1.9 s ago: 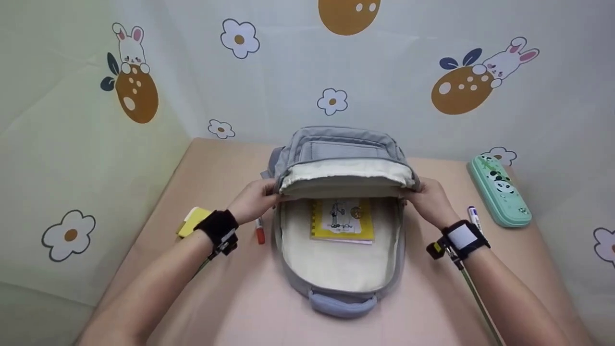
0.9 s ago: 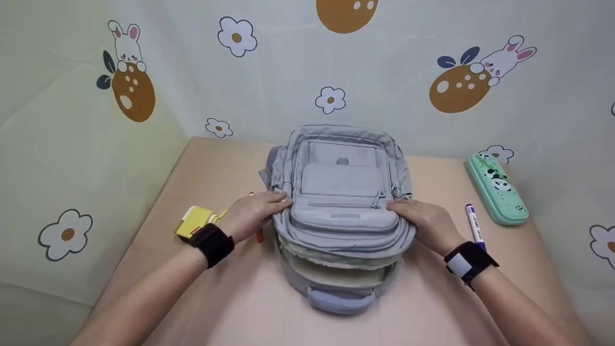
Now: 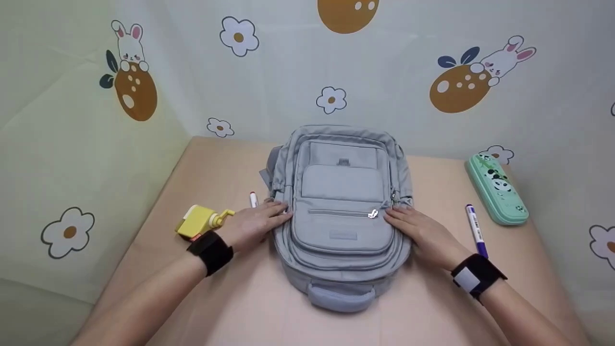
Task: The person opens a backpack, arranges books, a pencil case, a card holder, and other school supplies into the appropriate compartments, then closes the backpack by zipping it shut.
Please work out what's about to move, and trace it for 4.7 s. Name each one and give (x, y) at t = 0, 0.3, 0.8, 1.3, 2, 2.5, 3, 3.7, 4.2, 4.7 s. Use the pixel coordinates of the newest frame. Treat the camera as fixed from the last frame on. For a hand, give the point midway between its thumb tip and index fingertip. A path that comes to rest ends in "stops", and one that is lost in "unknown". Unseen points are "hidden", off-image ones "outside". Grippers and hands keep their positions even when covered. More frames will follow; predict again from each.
left hand: (278, 222) (281, 221) (294, 212) (268, 203) (266, 203) (269, 208) (265, 216) (267, 222) stops
right hand: (394, 227) (393, 227) (399, 222) (383, 204) (291, 200) (280, 207) (281, 209) (281, 211) (287, 242) (291, 245)

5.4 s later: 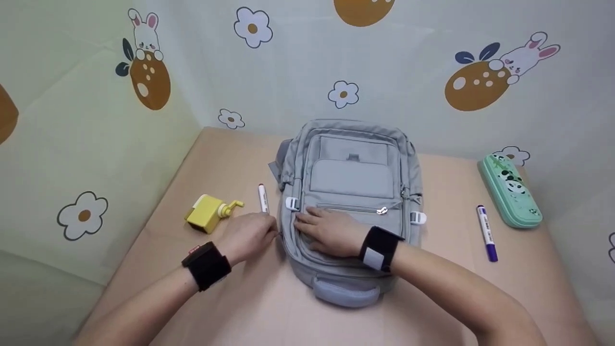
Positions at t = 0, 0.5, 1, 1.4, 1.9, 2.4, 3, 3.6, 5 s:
left hand: (272, 235) (274, 237) (271, 238) (271, 249) (286, 263) (287, 265) (288, 263) (287, 265) (315, 286)
right hand: (298, 238) (325, 258) (362, 282) (361, 279) (360, 281) (360, 281) (393, 273) (394, 271) (406, 263)

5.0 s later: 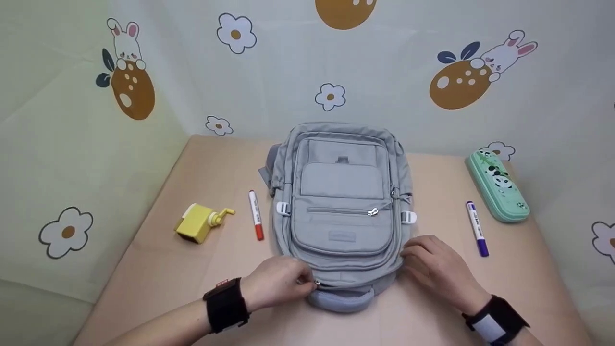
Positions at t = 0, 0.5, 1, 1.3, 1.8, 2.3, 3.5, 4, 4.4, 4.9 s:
left hand: (309, 291) (315, 295) (339, 292) (328, 286) (304, 277) (305, 278) (304, 278) (304, 279) (317, 281) (350, 287)
right hand: (399, 264) (394, 260) (394, 258) (396, 259) (397, 263) (334, 285) (342, 285) (375, 279) (385, 293) (372, 292)

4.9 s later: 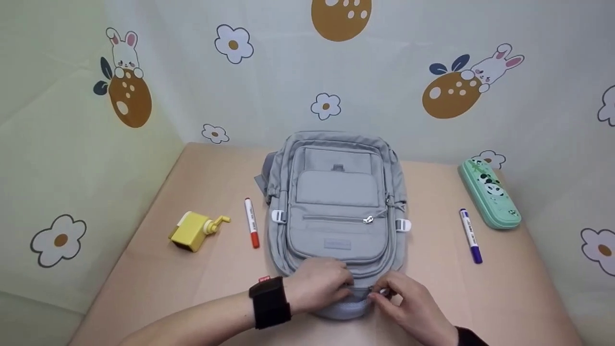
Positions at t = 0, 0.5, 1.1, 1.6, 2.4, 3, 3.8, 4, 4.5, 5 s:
left hand: (346, 294) (345, 294) (345, 296) (349, 295) (381, 274) (378, 274) (394, 265) (393, 255) (385, 247) (383, 248)
right hand: (368, 299) (375, 290) (407, 271) (404, 274) (406, 269) (409, 253) (408, 239) (409, 237) (411, 230) (408, 211)

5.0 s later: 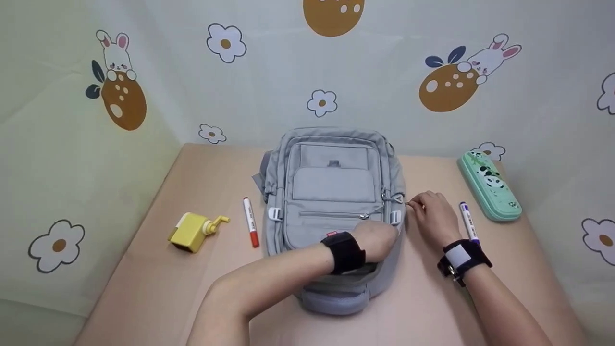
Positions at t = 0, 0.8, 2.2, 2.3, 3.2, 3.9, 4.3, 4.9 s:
left hand: (382, 244) (381, 248) (364, 249) (359, 253) (355, 257) (358, 261) (358, 265) (373, 263)
right hand: (407, 206) (411, 206) (385, 204) (385, 204) (386, 201) (394, 215) (390, 223) (396, 222)

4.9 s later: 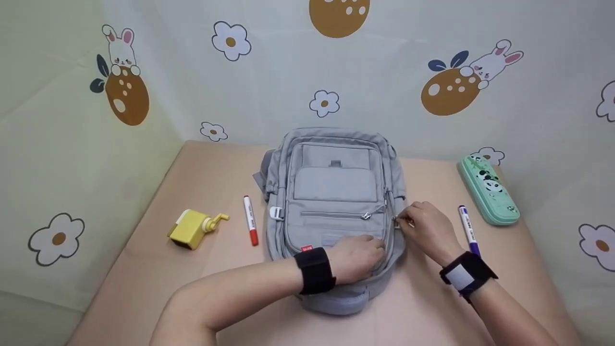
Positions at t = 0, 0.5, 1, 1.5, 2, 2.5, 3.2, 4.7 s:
left hand: (372, 264) (368, 263) (365, 264) (346, 264) (334, 265) (333, 265) (314, 264) (292, 259)
right hand: (396, 223) (397, 225) (396, 244) (396, 246) (397, 248) (391, 267) (383, 270) (354, 272)

